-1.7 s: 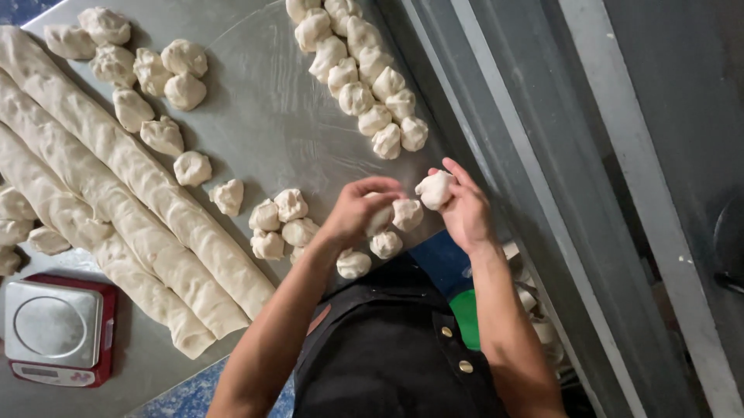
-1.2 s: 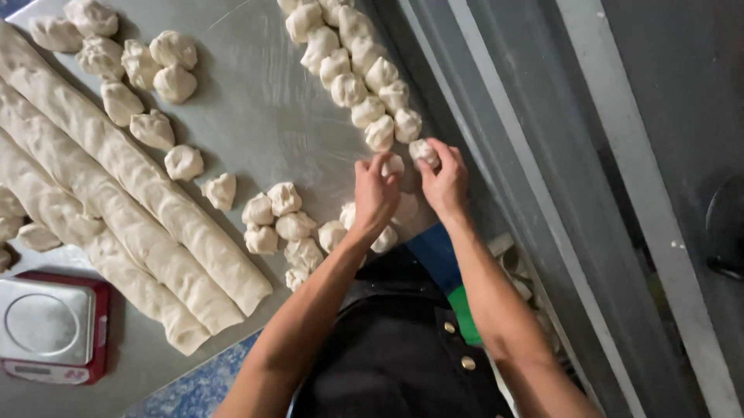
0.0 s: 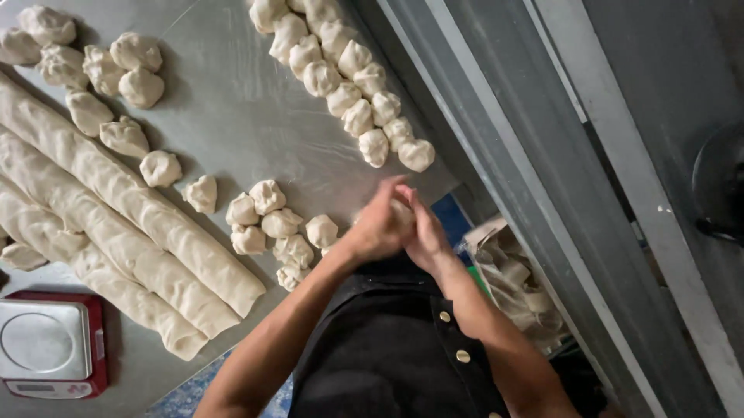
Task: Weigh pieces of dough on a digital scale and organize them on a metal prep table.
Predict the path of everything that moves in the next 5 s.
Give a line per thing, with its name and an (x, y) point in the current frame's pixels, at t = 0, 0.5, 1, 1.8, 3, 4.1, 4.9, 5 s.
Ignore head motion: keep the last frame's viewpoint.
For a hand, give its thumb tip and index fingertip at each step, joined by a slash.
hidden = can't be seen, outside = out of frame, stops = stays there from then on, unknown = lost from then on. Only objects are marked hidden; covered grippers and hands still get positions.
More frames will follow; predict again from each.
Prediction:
dough ball: (400, 212) (435, 176) (434, 156) stops
dough ball: hidden (383, 225) (406, 174) (400, 143) stops
dough ball: (248, 239) (248, 239) (248, 239) (153, 217) (306, 214) (57, 346) stops
dough ball: (267, 195) (267, 195) (267, 195) (386, 209) (338, 215) hidden (256, 271) (241, 281)
dough ball: (242, 210) (242, 210) (242, 210) (242, 210) (242, 210) (277, 214) hidden hidden
left hand: (403, 219)/(399, 179) (378, 236)/(391, 221) (328, 202)/(331, 175) (112, 196)/(154, 194) (303, 225)/(308, 203) (278, 195)/(279, 187) (227, 271)/(212, 224) (190, 279)/(162, 235)
right hand: (417, 192)/(399, 184) (433, 178)/(446, 157) (394, 185)/(409, 164) (388, 186)/(383, 183) (332, 218)/(331, 199) (217, 285)/(217, 275) (219, 253)/(218, 241) (208, 267)/(210, 261)

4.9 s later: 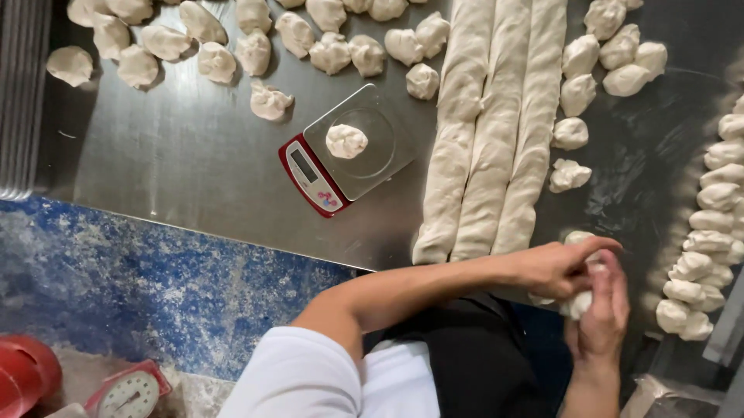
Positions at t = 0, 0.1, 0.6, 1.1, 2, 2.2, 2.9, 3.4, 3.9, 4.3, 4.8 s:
dough ball: (345, 140) (345, 140) (330, 125) (479, 214) (514, 257) (514, 264) (653, 401) (704, 359) outside outside outside
dough ball: (580, 300) (558, 289) (421, 154) (355, 142) (355, 142) (358, 157) (494, 227) outside outside outside outside
left hand: (581, 284)/(609, 244) (560, 261)/(586, 214) (328, 108)/(325, 99) (468, 240)/(480, 217) (424, 192)/(427, 173) (371, 170)/(371, 157) (506, 221)/(509, 206) outside outside (676, 37)/(668, 31) (705, 33)/(709, 21)
right hand: (598, 270)/(595, 257) (574, 266)/(565, 256) (428, 205)/(431, 148) (494, 189)/(473, 196) (525, 237)/(510, 233) (536, 262)/(523, 239) (656, 372)/(636, 364) (687, 367)/(682, 335) outside outside outside

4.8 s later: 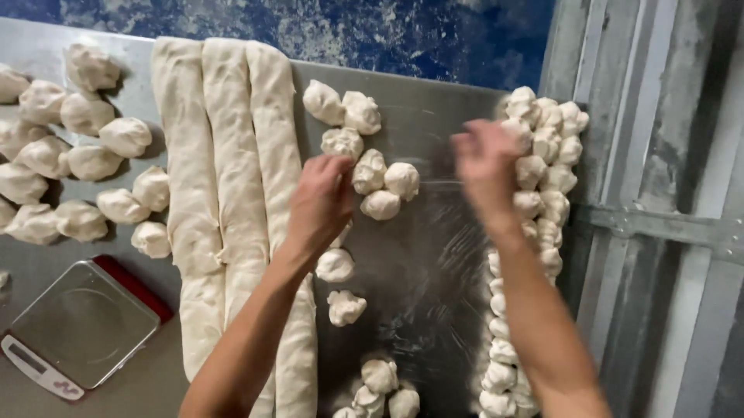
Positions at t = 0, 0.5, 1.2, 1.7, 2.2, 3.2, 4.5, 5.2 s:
dough ball: (323, 102) (323, 102) (323, 102) (323, 102) (309, 113) (446, 133) (437, 140) (437, 140)
dough ball: (360, 111) (360, 111) (360, 111) (360, 111) (331, 116) (465, 134) stops
dough ball: (342, 144) (342, 144) (342, 144) (342, 144) (342, 144) (342, 144) (442, 195) (456, 172)
dough ball: (369, 171) (319, 180) (447, 85) (452, 100) (441, 107) stops
dough ball: (401, 179) (477, 244) (483, 92) (477, 105) (471, 109) stops
dough ball: (380, 204) (380, 204) (380, 204) (380, 204) (380, 204) (380, 204) (492, 173) (480, 171)
left hand: (351, 174)/(351, 162) (311, 163)/(323, 158) (457, 90)/(453, 73) (457, 110)/(450, 98) (305, 118)/(299, 97) (458, 141)/(445, 120) (466, 202)/(464, 184) (477, 197)/(475, 151)
right hand: (450, 143)/(457, 137) (493, 214)/(480, 220) (480, 100)/(501, 65) (477, 101)/(487, 95) (341, 120)/(353, 96) (474, 140)/(487, 131) (496, 179)/(525, 154) (484, 212)/(491, 201)

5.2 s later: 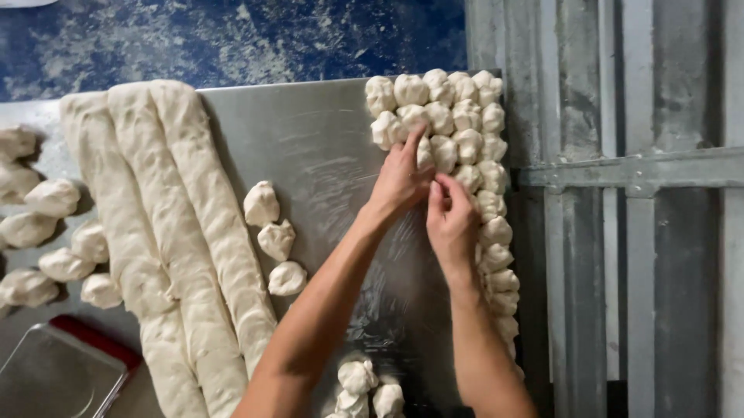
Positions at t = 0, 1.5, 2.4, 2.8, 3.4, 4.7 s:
dough ball: (260, 203) (418, 142) (395, 168) stops
dough ball: (276, 240) (467, 212) (446, 192) stops
dough ball: (286, 279) (286, 279) (303, 281) (399, 303) (430, 197) (421, 184)
dough ball: hidden hidden (309, 314) (333, 303) (405, 188) (395, 182)
dough ball: (351, 402) (351, 402) (351, 402) (351, 402) (351, 402) (409, 341)
left hand: (431, 174)/(423, 128) (426, 151)/(411, 134) (310, 328)/(302, 302) (332, 276)/(344, 286) (404, 198)/(402, 175) (369, 388)/(373, 357)
right hand: (433, 188)/(440, 176) (459, 223)/(484, 192) (298, 269)/(302, 265) (405, 275)/(398, 281) (427, 202)/(438, 187) (408, 334)/(407, 335)

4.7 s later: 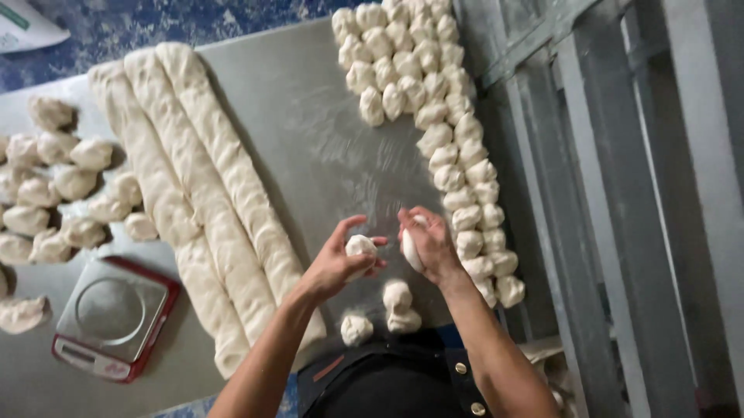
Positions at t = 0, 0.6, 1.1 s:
dough ball: (360, 248) (382, 157) hidden
dough ball: (413, 246) (414, 128) hidden
left hand: (372, 248)/(372, 229) (387, 144)/(377, 126) (393, 154)/(375, 138)
right hand: (402, 217)/(403, 221) (407, 118)/(414, 99) (426, 130)/(430, 108)

